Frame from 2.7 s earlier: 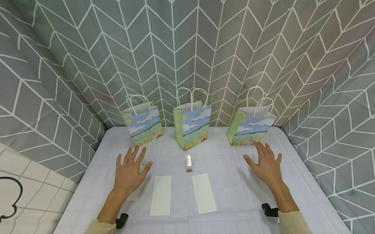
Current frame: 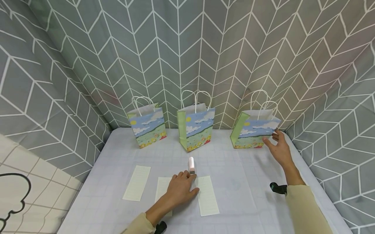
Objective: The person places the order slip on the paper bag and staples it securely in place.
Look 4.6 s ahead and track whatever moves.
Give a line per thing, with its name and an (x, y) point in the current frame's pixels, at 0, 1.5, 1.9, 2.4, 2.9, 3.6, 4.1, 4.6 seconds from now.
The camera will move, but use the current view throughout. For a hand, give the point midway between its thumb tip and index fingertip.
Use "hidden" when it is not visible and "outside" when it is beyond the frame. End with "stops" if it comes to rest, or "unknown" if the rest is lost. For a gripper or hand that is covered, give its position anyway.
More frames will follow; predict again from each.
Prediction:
landscape-print paper gift bag: (254, 130) (245, 132) (242, 132) (240, 132) (239, 132) (238, 133) (237, 139) (235, 144)
white paper order slip: (207, 196) (207, 197) (207, 198) (206, 199) (206, 201) (206, 204) (207, 209) (209, 200)
left hand: (196, 185) (197, 189) (198, 190) (198, 191) (199, 191) (199, 192) (199, 191) (204, 183)
right hand: (272, 134) (267, 132) (265, 132) (260, 133) (255, 134) (254, 137) (256, 140) (254, 145)

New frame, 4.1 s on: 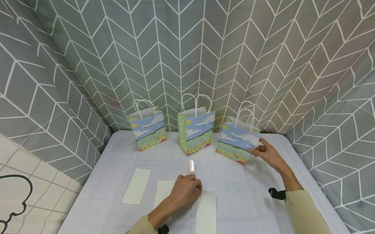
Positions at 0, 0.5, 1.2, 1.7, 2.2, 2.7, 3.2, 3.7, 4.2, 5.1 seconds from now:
landscape-print paper gift bag: (237, 142) (235, 147) (232, 153) (231, 157) (230, 161) (227, 163) (227, 165) stops
white paper order slip: (207, 212) (209, 203) (212, 196) (218, 187) (218, 179) (219, 176) (223, 168) (224, 166) stops
left hand: (199, 194) (204, 186) (207, 182) (210, 178) (211, 175) (217, 169) (220, 159) (220, 155) (219, 153) (217, 151)
right hand: (256, 143) (254, 148) (253, 155) (251, 158) (245, 161) (241, 164) stops

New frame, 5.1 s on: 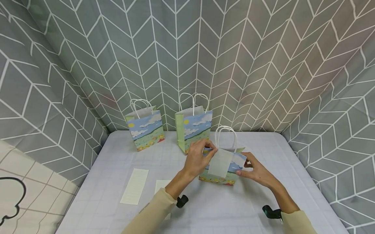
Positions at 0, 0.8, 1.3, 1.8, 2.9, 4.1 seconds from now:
left hand: (215, 150) (214, 150) (216, 150) (217, 151) (201, 151) (186, 174)
right hand: (237, 164) (231, 155) stops

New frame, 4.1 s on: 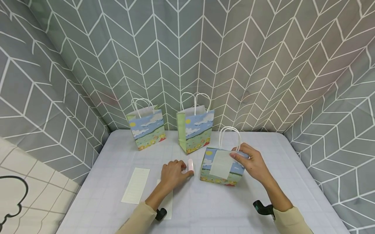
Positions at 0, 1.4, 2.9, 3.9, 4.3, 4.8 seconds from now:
small pink stapler: (190, 166) (189, 167) (192, 171) (193, 171) (189, 162) (199, 144)
left hand: (188, 173) (184, 171) (189, 171) (192, 172) (192, 164) (198, 143)

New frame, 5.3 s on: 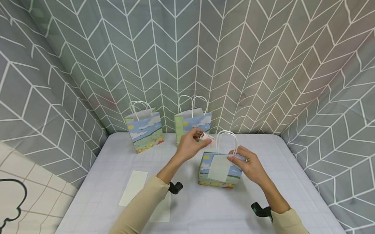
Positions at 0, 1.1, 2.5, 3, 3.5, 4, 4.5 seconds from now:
small pink stapler: (207, 138) (222, 145) (227, 148) stops
left hand: (207, 137) (223, 144) (228, 147) stops

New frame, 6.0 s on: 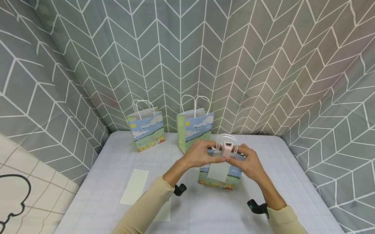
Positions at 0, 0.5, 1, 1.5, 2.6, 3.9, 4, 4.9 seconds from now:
small pink stapler: (227, 150) (228, 150) (228, 150) (228, 150) (230, 149) (236, 143) (238, 141) (255, 146)
left hand: (224, 157) (223, 158) (223, 158) (224, 157) (225, 156) (216, 158) (215, 158) (204, 163)
right hand: (226, 156) (227, 157) (227, 159) (228, 159) (236, 149) (237, 145) (238, 144) (256, 148)

